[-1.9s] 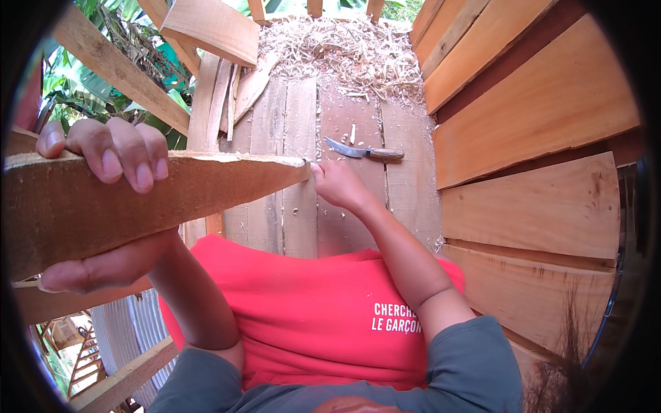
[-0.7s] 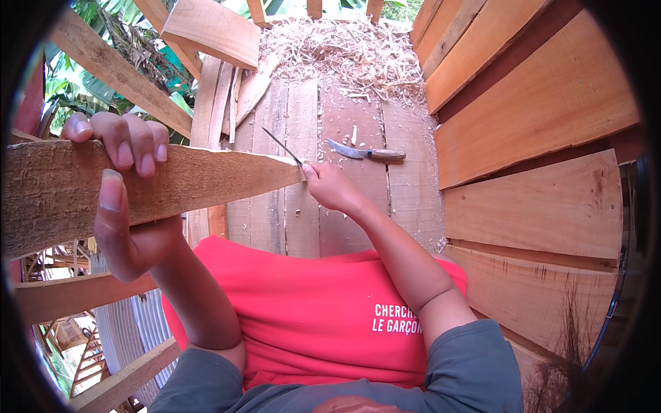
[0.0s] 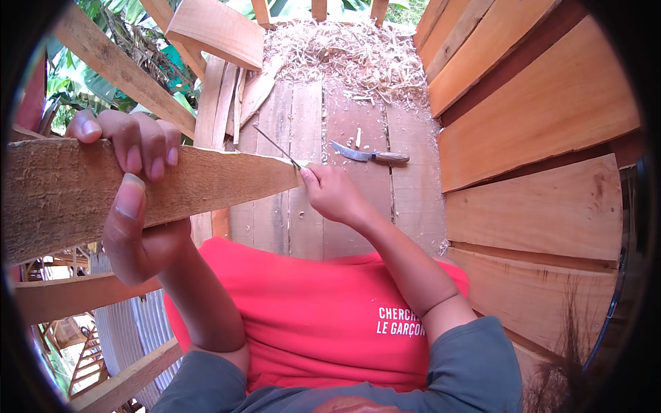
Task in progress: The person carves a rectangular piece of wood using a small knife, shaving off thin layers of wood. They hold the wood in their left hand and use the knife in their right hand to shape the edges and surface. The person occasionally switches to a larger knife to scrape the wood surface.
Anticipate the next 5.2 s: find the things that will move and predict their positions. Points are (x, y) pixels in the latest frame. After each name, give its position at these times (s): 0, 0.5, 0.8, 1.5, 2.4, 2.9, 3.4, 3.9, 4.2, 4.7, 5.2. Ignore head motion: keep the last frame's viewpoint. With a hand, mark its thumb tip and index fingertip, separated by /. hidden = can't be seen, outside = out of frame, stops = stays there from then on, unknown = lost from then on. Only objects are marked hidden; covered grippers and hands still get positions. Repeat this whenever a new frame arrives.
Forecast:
long wooden plank: (176, 186) (189, 187) (186, 198) (179, 202) (165, 176) (142, 131) (130, 101) (161, 65) (158, 97) (225, 66) (241, 61)
straight-bladed carving knife: (293, 162) (321, 160) (303, 158) (285, 164) (290, 160) (304, 154) (281, 117) (296, 113) (269, 71) (323, 111) (320, 105)
left hand: (128, 204)/(96, 125) (134, 219)/(92, 128) (142, 229)/(91, 136) (134, 234)/(85, 149) (119, 188)/(85, 115) (151, 153)/(120, 62) unknown
right hand: (309, 169)/(316, 184) (319, 167)/(325, 181) (311, 166)/(315, 181) (308, 168)/(319, 183) (304, 165)/(311, 180) (313, 164)/(312, 175) (298, 136)/(299, 154) (298, 124)/(297, 139) (285, 100)/(290, 122) (317, 114)/(318, 136) (320, 111)/(318, 124)

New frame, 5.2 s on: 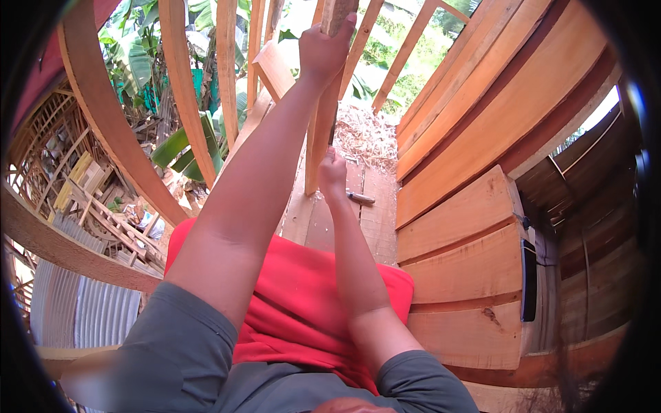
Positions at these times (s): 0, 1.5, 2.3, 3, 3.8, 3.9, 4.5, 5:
long wooden plank: (326, 101) (304, 100) (308, 98) (324, 102) (315, 95) (315, 94) (341, 96) (342, 99)
straight-bladed carving knife: (332, 141) (333, 110) (321, 137) (348, 120) (326, 155) (332, 128) (328, 150) (325, 160)
left hand: (356, 19)/(347, 42) (314, 8)/(309, 35) (320, 7)/(318, 32) (347, 14)/(337, 36) (330, 6)/(330, 29) (333, 4)/(330, 29) (368, 12)/(355, 44) (375, 17)/(358, 40)
right hand: (332, 143)/(326, 154) (337, 117)/(331, 140) (325, 132)/(323, 151) (348, 126)/(337, 139) (325, 161)/(322, 175) (328, 143)/(321, 159) (332, 154)/(324, 167) (331, 159)/(324, 172)

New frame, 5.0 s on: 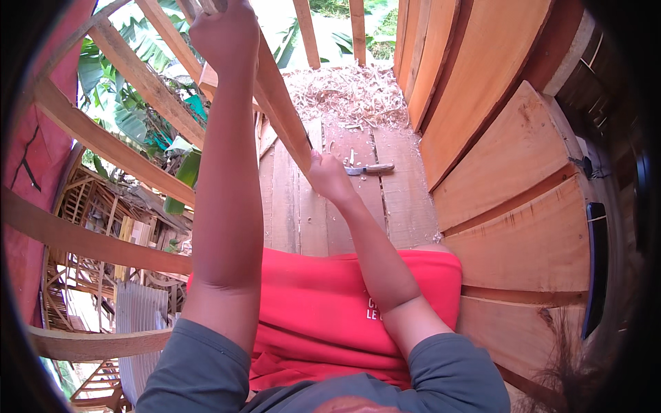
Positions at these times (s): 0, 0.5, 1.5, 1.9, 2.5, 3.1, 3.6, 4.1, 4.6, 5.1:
long wooden plank: (268, 85) (273, 94) (242, 97) (229, 104) (234, 105) (254, 109) (247, 115) (232, 121) (205, 141) (220, 129)
straight-bladed carving knife: (312, 149) (319, 124) (310, 152) (305, 151) (300, 138) (310, 163) (305, 145) (323, 174) (290, 161) (307, 170)
left hand: outside/(245, 8) outside/(241, 12) (182, 11)/(195, 26) (153, 32)/(173, 47) (188, 35)/(202, 39) (206, 28)/(214, 31) (197, 36)/(203, 37) (166, 64)/(179, 64) (145, 93)/(162, 88) (157, 78)/(176, 75)
right hand: (317, 145)/(319, 161) (324, 133)/(323, 152) (319, 164)/(321, 175) (307, 155)/(307, 166) (306, 150)/(308, 164) (313, 164)/(318, 175) (310, 160)/(314, 173) (323, 176)/(334, 183) (298, 166)/(305, 179) (309, 170)/(314, 180)

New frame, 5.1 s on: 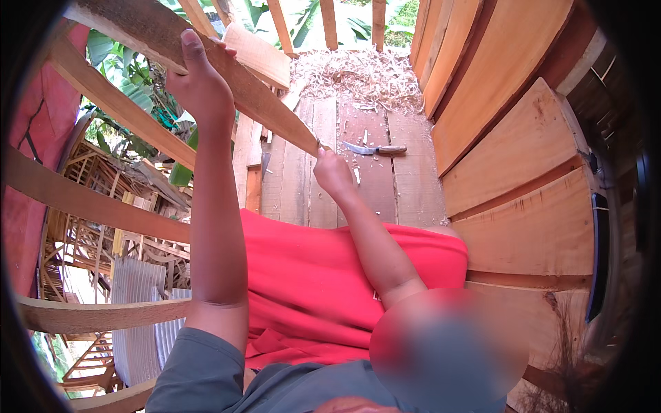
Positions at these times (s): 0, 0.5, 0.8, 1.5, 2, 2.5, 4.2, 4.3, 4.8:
long wooden plank: (246, 91) (241, 91) (230, 99) (227, 104) (194, 148) (196, 148) (182, 162) (178, 163) (172, 166)
straight-bladed carving knife: (319, 146) (310, 142) (296, 136) (310, 138) (335, 134) (365, 155) stops
curved knife with wooden handle: (375, 151) (375, 151) (375, 151) (375, 151) (375, 151) (382, 149) (351, 175) (336, 206) (341, 203)
left hand: (188, 34)/(205, 36) (184, 34)/(197, 35) (176, 42)/(190, 42) (162, 61)/(174, 60) (127, 135)/(145, 121) (92, 171)/(109, 137) (89, 168)/(102, 147) (87, 169)/(99, 149) (83, 180)/(95, 156)
right hand: (321, 146)/(325, 157) (318, 146)/(324, 157) (312, 143)/(315, 157) (317, 149)/(321, 160) (378, 151)/(382, 155) (399, 156)/(402, 142) (368, 180)/(358, 173) (355, 203)/(343, 204) (361, 197)/(347, 200)

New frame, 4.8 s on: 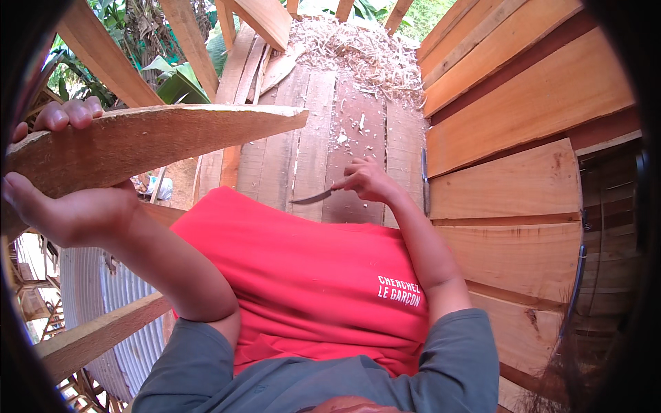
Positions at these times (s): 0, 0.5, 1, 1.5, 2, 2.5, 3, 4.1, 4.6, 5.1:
long wooden plank: (155, 136) (169, 133) (175, 134) (172, 132) (170, 133) (176, 131) (149, 147) (133, 147) (133, 144) (129, 141)
curved knife with wooden handle: (332, 191) (373, 201) (381, 203) (364, 185) (372, 157) (373, 137) (342, 132) (310, 118) (306, 105) (296, 104)
right hand: (351, 186)/(336, 187) (389, 195)/(373, 192) (397, 192)/(381, 189) (381, 183)/(367, 178) (380, 162)/(377, 152) (381, 144)/(378, 137) (355, 142)/(347, 136) (342, 133)/(320, 126) (338, 126)/(315, 116) (334, 127)/(309, 113)

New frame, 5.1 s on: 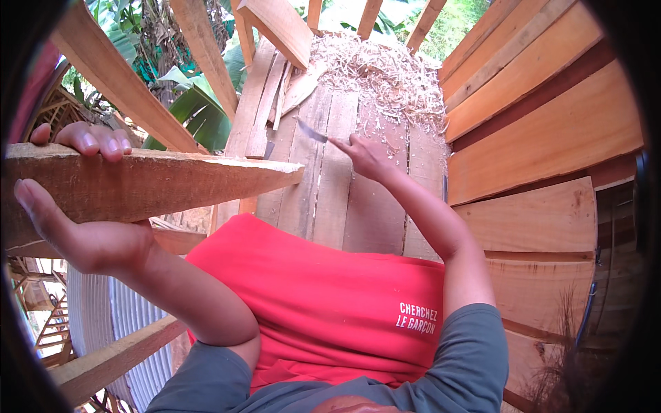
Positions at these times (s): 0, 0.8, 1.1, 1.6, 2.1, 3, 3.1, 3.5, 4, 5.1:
long wooden plank: (147, 184) (153, 178) (158, 176) (158, 177) (159, 177) (153, 171) (149, 175) (148, 169) (186, 198) (383, 106)
straight-bladed carving knife: (446, 190) (446, 190) (446, 190) (446, 190) (446, 190) (446, 190) (446, 190) (452, 198) (455, 204) (497, 337)
curved knife with wooden handle: (327, 139) (390, 189) (416, 120) (389, 167) (407, 195) (412, 132) (377, 143) (366, 155) stops
left hand: (26, 193)/(54, 120) (30, 176)/(57, 114) (28, 176)/(57, 111) (27, 180)/(58, 109) (29, 176)/(56, 111) (35, 166)/(61, 116) (30, 171)/(60, 116) unknown
right hand: (358, 151)/(333, 136) (416, 183)/(391, 185) (435, 136)/(417, 118) (415, 161)/(391, 159) (422, 187)/(417, 182) (424, 143)/(425, 138) (389, 153)/(391, 148) (432, 176)/(442, 170) (440, 203)/(449, 202) (384, 165)/(376, 170)

